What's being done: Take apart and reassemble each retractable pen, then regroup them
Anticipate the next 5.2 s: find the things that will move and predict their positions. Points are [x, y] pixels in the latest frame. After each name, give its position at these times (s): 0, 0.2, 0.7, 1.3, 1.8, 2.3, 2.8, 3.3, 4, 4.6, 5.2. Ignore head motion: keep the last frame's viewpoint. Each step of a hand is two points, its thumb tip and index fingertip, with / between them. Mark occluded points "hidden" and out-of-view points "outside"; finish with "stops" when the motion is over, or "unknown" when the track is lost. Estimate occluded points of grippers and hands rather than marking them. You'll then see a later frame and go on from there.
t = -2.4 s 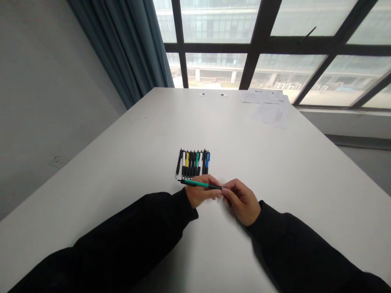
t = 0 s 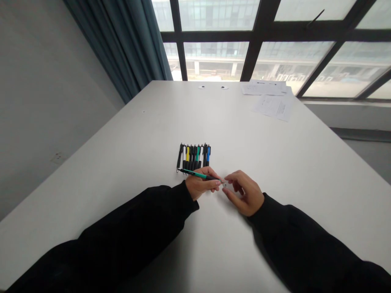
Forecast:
left hand: [222, 182]/[217, 180] [223, 184]/[219, 181] [221, 182]/[214, 180] [216, 179]/[209, 178] [216, 177]/[210, 176] [216, 177]/[210, 177] [216, 178]/[211, 177] [216, 178]/[211, 177] [216, 178]/[211, 177] [216, 178]/[211, 177] [217, 181]/[210, 180]
right hand: [227, 190]/[224, 181] [228, 189]/[226, 186] [231, 189]/[233, 191] [235, 189]/[234, 189] [232, 191]/[230, 190] [231, 191]/[230, 190] [231, 190]/[231, 190] [231, 190]/[231, 190] [231, 189]/[231, 189] [231, 189]/[231, 188] [238, 187]/[235, 188]

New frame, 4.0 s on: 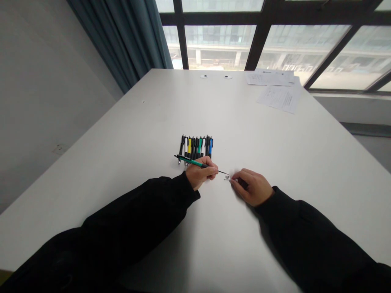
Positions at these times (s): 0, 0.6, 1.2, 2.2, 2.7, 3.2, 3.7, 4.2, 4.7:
green retractable pen with black grip: [195, 163] [196, 163] [195, 167] [189, 173] [218, 184] [225, 183] stops
thin pen ink refill: [221, 172] [221, 171] [224, 175] [228, 181] stops
left hand: [218, 170]/[213, 170] [218, 170]/[213, 169] [219, 173]/[212, 172] [211, 176]/[206, 177] [226, 193]/[224, 182] [214, 183]/[216, 181] [209, 179]/[213, 176] stops
right hand: [233, 182]/[232, 182] [233, 182]/[232, 181] [240, 180]/[237, 180] [240, 188]/[239, 181] [244, 191]/[241, 190] [248, 188]/[246, 187] stops

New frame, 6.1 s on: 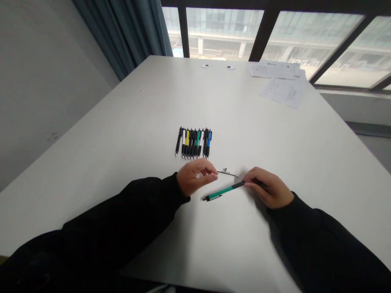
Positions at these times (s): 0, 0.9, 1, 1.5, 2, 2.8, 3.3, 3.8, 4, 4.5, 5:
green retractable pen with black grip: [224, 191] [217, 203] [216, 203] [216, 205] [216, 205] [217, 205] [217, 205] stops
small metal pen spring: [226, 172] [226, 172] [226, 172] [226, 172] [226, 172] [226, 172] [226, 172] [226, 172] [226, 172] [226, 172] [238, 175]
thin pen ink refill: [226, 173] [234, 172] [239, 171] [249, 179] [250, 179] hidden hidden hidden hidden hidden hidden
left hand: [217, 177]/[213, 174] [223, 202]/[222, 197] [223, 201]/[222, 197] [223, 204]/[223, 200] [222, 208]/[224, 202] [226, 209]/[226, 201] [226, 208]/[226, 200] [226, 206]/[226, 198] [227, 204]/[225, 197] [225, 199]/[224, 194] [226, 203]/[224, 198]
right hand: [246, 183]/[245, 184] [243, 180]/[242, 180] [249, 179]/[248, 178] [264, 168]/[262, 171] [261, 168]/[259, 170] [237, 191]/[238, 193] [238, 189]/[239, 193] [238, 187]/[235, 183] [237, 183]/[238, 187] [230, 175]/[228, 175] [243, 179]/[243, 176]

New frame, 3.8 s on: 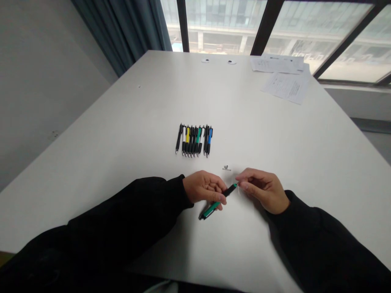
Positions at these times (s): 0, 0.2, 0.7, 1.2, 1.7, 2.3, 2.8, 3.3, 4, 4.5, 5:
silver pen tip cone: [226, 167] [226, 167] [226, 167] [226, 167] [226, 167] [226, 167] [226, 167] [238, 172] [236, 176] [234, 179] hidden
small metal pen spring: [227, 169] [227, 169] [227, 170] [239, 173] [237, 180] hidden hidden hidden hidden hidden hidden
right hand: [239, 186]/[236, 182] [238, 181]/[239, 185] [231, 173]/[229, 173] [244, 177]/[244, 174] [240, 180]/[238, 178] [236, 188]/[231, 178] [235, 175]/[231, 165] [239, 173]/[236, 168] [231, 184]/[238, 186] [235, 173]/[240, 184] [232, 180]/[241, 186]

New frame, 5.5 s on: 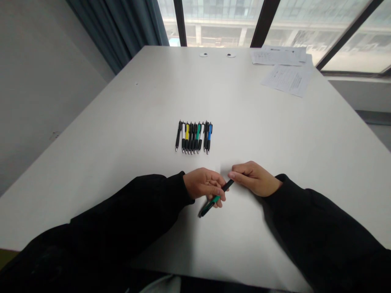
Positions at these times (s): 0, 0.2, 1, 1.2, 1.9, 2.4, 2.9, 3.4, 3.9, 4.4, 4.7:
green retractable pen with black grip: [218, 197] [219, 174] [238, 173] [234, 175] [216, 154] [260, 144] [278, 141] stops
blue retractable pen with black grip: [210, 137] [210, 137] [210, 137] [210, 137] [210, 137] [210, 137] [210, 137] [210, 137] [210, 137] [223, 135] [230, 157]
left hand: [229, 194]/[225, 191] [223, 172]/[218, 167] [236, 196]/[230, 189] [236, 196]/[230, 189] [226, 171]/[217, 170] [223, 168]/[217, 171] [223, 170]/[217, 175] [230, 185]/[219, 187] [234, 196]/[220, 198] [222, 168]/[218, 174] [210, 153]/[207, 154]
right hand: [230, 175]/[244, 182] [228, 191]/[228, 172] [247, 148]/[242, 166] [242, 148]/[239, 164] [219, 183]/[221, 187] [259, 158]/[262, 164] [277, 155]/[279, 161] [267, 155]/[275, 162] [208, 154]/[216, 151] [232, 145]/[233, 151] [255, 164]/[255, 170]

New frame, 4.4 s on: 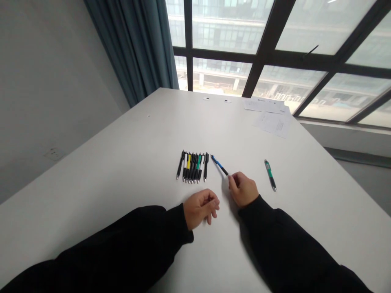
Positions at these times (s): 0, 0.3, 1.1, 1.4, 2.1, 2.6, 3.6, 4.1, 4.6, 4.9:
blue retractable pen with black grip: [221, 167] [228, 189] [229, 191] [231, 192] [231, 195] [231, 196] [230, 192] [231, 195] [239, 204] [235, 215]
left hand: [220, 200]/[216, 206] [210, 184]/[206, 184] [211, 187]/[206, 189] [211, 187]/[207, 190] [213, 189]/[208, 200] [211, 187]/[206, 203] [211, 190]/[208, 189] [211, 188]/[207, 196] [229, 219]/[224, 221] [235, 242]/[234, 221]
right hand: [229, 177]/[230, 182] [250, 197]/[251, 204] [250, 200]/[252, 202] [252, 197]/[253, 196] [254, 195]/[254, 204] [254, 195]/[257, 214] [250, 198]/[250, 201] [254, 194]/[252, 205] [255, 185]/[249, 188] [240, 197]/[233, 194]

